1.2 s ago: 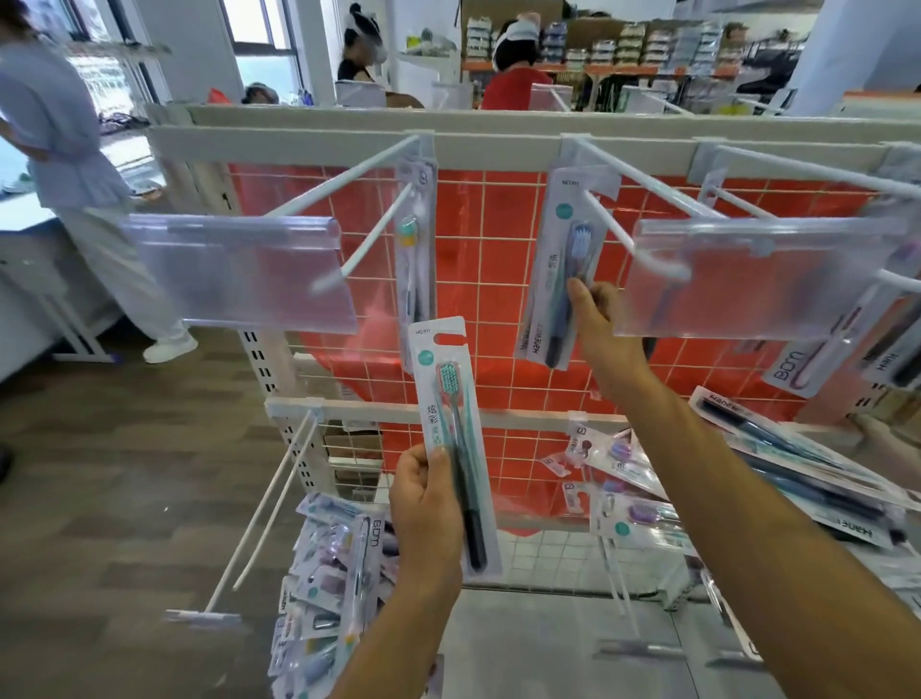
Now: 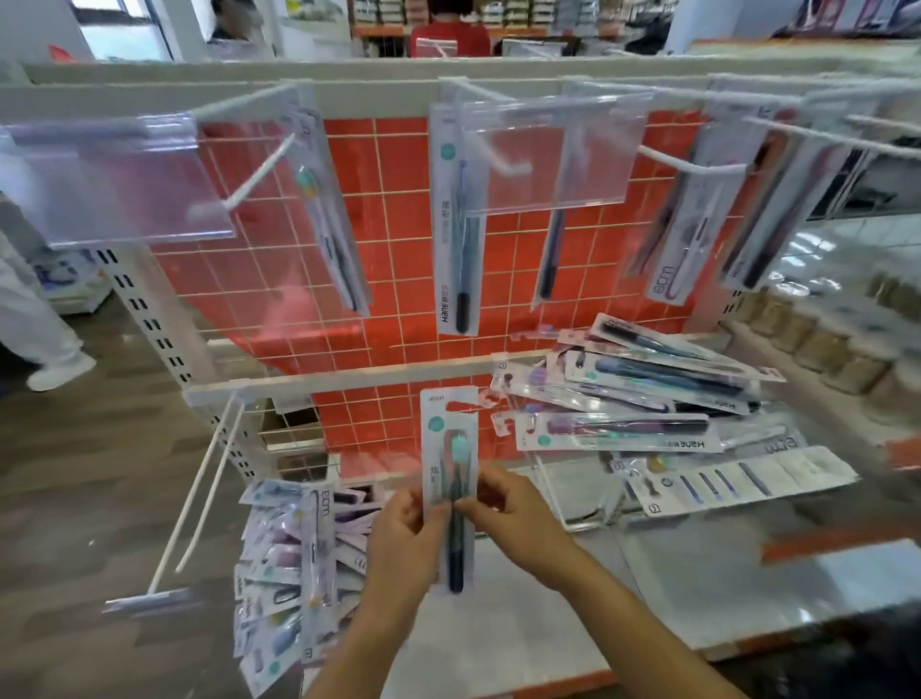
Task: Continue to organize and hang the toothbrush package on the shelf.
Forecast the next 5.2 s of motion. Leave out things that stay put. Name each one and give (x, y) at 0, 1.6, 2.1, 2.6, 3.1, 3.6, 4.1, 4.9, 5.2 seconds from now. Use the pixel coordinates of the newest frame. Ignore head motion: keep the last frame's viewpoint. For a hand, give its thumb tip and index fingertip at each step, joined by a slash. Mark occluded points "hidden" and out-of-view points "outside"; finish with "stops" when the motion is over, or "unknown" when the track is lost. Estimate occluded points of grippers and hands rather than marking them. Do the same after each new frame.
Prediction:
teal toothbrush package: (452, 487) (675, 535) (652, 563) (651, 623) (611, 676) (587, 641) (552, 571) (507, 449) (515, 451)
left hand: (445, 490)/(451, 479) (652, 563)/(636, 528) (643, 583)/(652, 569) (634, 644)/(647, 630) (597, 632)/(593, 616) (563, 586)/(561, 570) (528, 524)/(531, 523) (494, 424)/(491, 427) (488, 444)/(468, 426)
right hand: (454, 494)/(440, 483) (665, 527)/(667, 538) (649, 557)/(641, 555) (653, 632)/(645, 630) (602, 619)/(590, 610) (574, 561)/(562, 562) (546, 515)/(539, 511) (550, 520)/(544, 519) (566, 535)/(560, 535)

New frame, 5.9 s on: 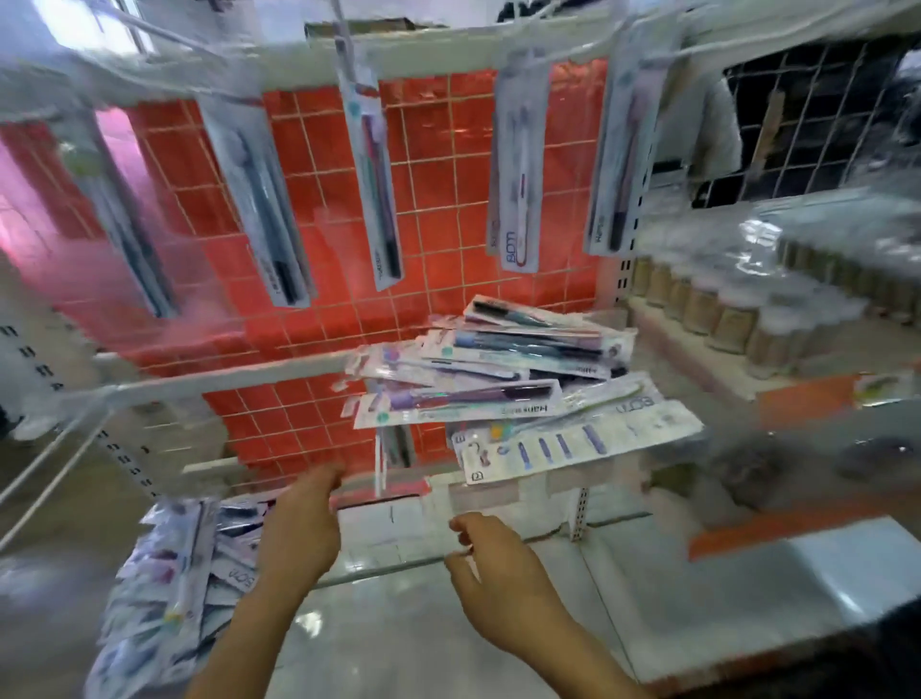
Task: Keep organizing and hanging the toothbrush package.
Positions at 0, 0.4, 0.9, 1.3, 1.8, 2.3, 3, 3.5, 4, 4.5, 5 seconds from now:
purple toothbrush package: (458, 402) (458, 402) (458, 402) (458, 402) (464, 378) (454, 329) (486, 292) (490, 318) (489, 296) (523, 307) (571, 311)
pink toothbrush package: (540, 319) (540, 319) (540, 319) (540, 319) (544, 309) (494, 272) (521, 242) (529, 301) (514, 317) (594, 282) (717, 192)
left hand: (329, 506)/(344, 475) (357, 471)/(366, 440) (419, 426)/(417, 375) (439, 435)/(440, 371) (450, 380)/(439, 354) (456, 322)/(451, 307) (507, 280)/(490, 269) (504, 319)/(492, 290) (497, 295)/(488, 286) (512, 311)/(516, 272) (559, 316)/(569, 276)
right hand: (446, 540)/(446, 501) (471, 482)/(469, 459) (497, 352)/(501, 325) (522, 351)/(519, 328) (544, 327)/(520, 313) (518, 273)/(497, 252) (519, 274)/(503, 254) (558, 266)/(600, 213) (533, 324)/(518, 301) (595, 271)/(589, 264) (725, 181)/(706, 191)

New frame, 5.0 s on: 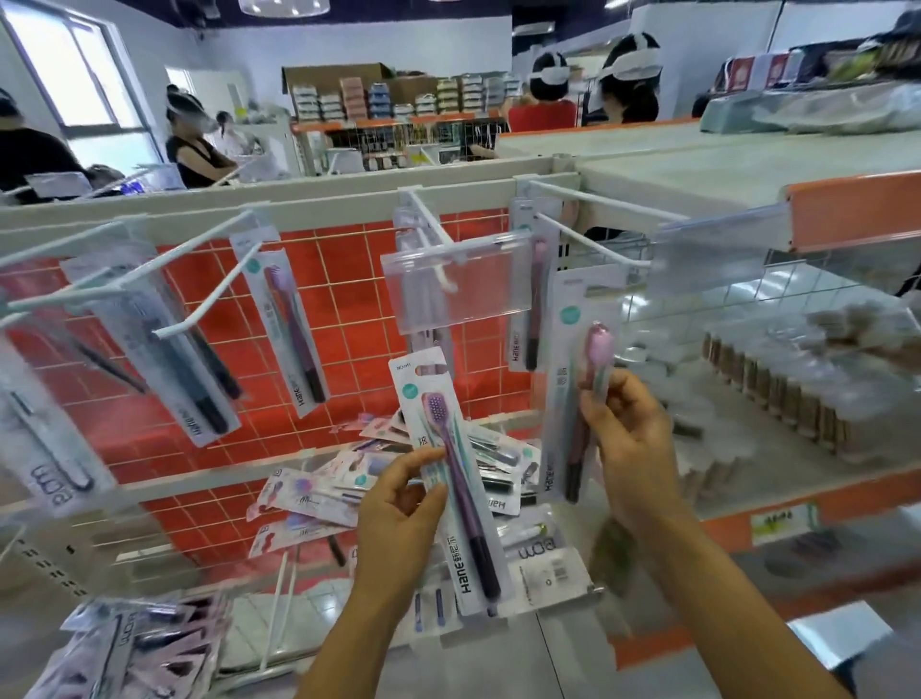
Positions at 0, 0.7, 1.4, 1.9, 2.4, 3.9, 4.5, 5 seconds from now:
purple toothbrush package: (453, 483) (501, 495) (492, 489) (483, 484) (473, 485) (261, 510) (257, 466) (248, 466)
pink toothbrush package: (580, 386) (640, 380) (547, 290) (533, 293) stops
left hand: (444, 486)/(449, 451) (492, 491)/(500, 459) (479, 493)/(487, 461) (475, 492)/(480, 458) (468, 493)/(429, 432) (248, 537)/(256, 514) (240, 500)/(255, 480) (244, 502)/(249, 494)
right hand: (579, 388)/(569, 387) (644, 370)/(625, 366) (550, 285)/(540, 296) (561, 331)/(565, 332) (497, 420)/(478, 427) (269, 485)/(248, 493) (270, 447)/(242, 457) (252, 463)/(233, 477)

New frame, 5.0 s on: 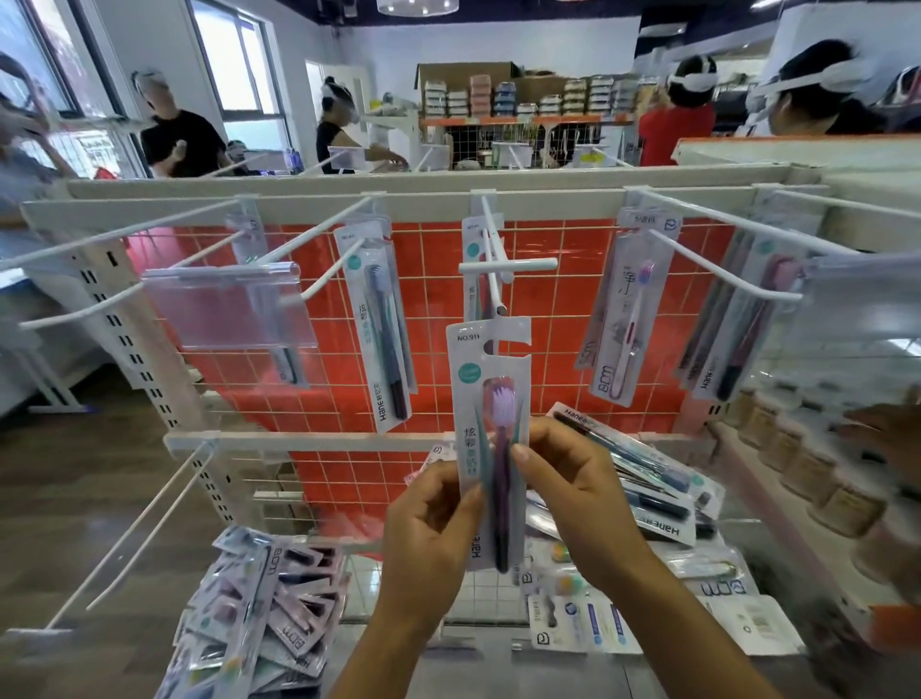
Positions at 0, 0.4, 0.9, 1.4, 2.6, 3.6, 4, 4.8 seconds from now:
purple toothbrush package: (491, 444) (509, 426) (506, 412) (501, 409) (485, 341) (494, 318) stops
left hand: (489, 478)/(497, 472) (497, 465)/(509, 440) (496, 452)/(505, 433) (495, 454)/(507, 432) (473, 365)/(484, 366) (477, 436)/(462, 409) (567, 552)/(570, 536) (602, 636)/(593, 553)
right hand: (508, 443)/(489, 453) (518, 437)/(503, 441) (533, 433)/(512, 435) (523, 430)/(503, 438) (552, 444)/(537, 444) (569, 510)/(564, 499) (573, 549)/(558, 525) (607, 659)/(593, 544)

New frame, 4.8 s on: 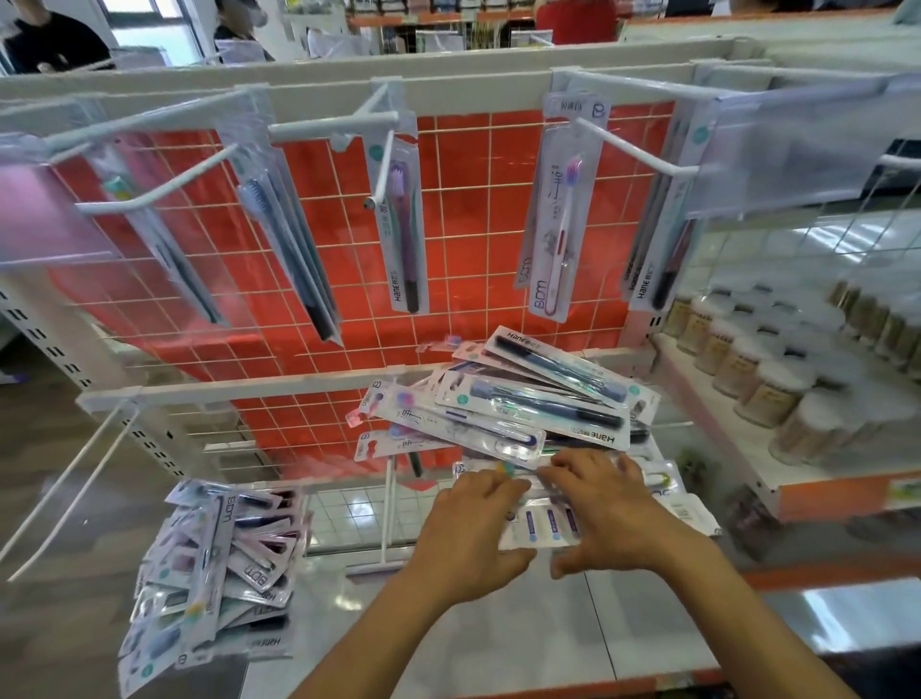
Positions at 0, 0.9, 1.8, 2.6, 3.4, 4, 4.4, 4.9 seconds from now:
yellow-green bristle toothbrush package: (576, 478) (554, 500) (549, 435) (549, 438) (480, 442) (327, 470) (245, 502) (159, 582)
yellow-green bristle toothbrush package: (590, 520) (575, 514) (490, 411) (465, 432) (435, 442) (301, 465) (233, 494) (145, 565)
left hand: (538, 540)/(530, 467) (535, 516)/(521, 480) (512, 450)/(516, 426) (468, 417)/(491, 413) (485, 448)/(465, 410) (388, 468)/(372, 435) (347, 485)/(333, 447) (303, 519)/(284, 485)
right hand: (543, 560)/(532, 459) (548, 518)/(536, 478) (506, 437)/(527, 400) (536, 405)/(528, 391) (492, 423)/(483, 403) (408, 448)/(397, 428) (364, 479)/(361, 451) (331, 506)/(325, 475)

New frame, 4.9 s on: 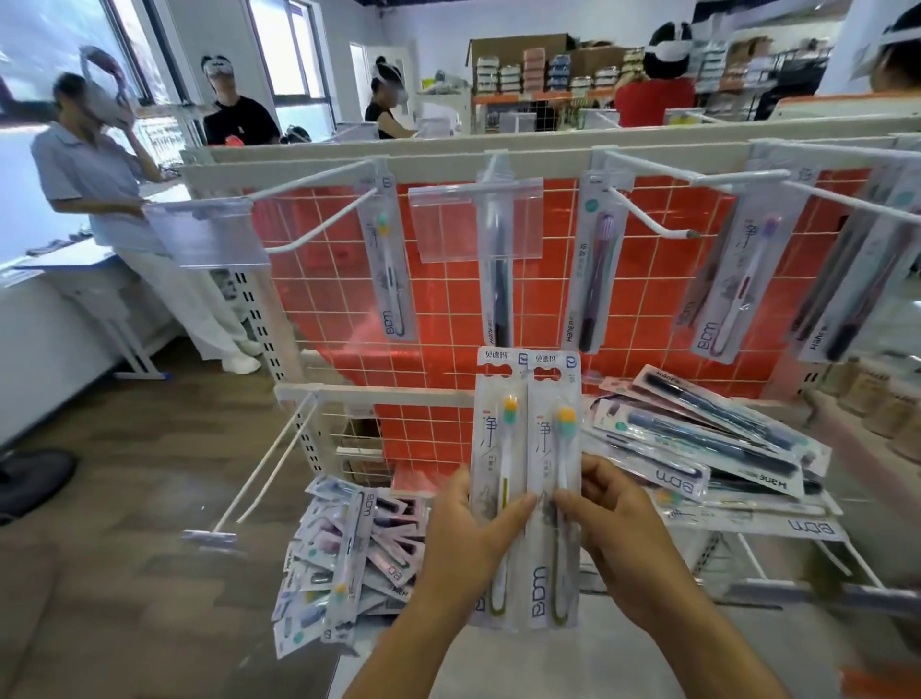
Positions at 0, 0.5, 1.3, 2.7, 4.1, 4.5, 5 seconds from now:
yellow-green bristle toothbrush package: (553, 487) (746, 579) (790, 649) (645, 615) (630, 551) hidden hidden
yellow-green bristle toothbrush package: (499, 486) (655, 572) (686, 601) (596, 651) (607, 627) (644, 641) (631, 599)
left hand: (535, 495)/(514, 465) (672, 564)/(666, 544) (709, 643)/(699, 615) (609, 665)/(603, 636) (625, 643)/(616, 607) (657, 652)/(651, 623) (647, 637)/(638, 604)
right hand: (552, 490)/(545, 463) (733, 560)/(712, 547) (781, 658)/(761, 635) (648, 631)/(651, 612) (647, 600)/(621, 586) (642, 638)/(641, 617) (625, 571)/(624, 564)

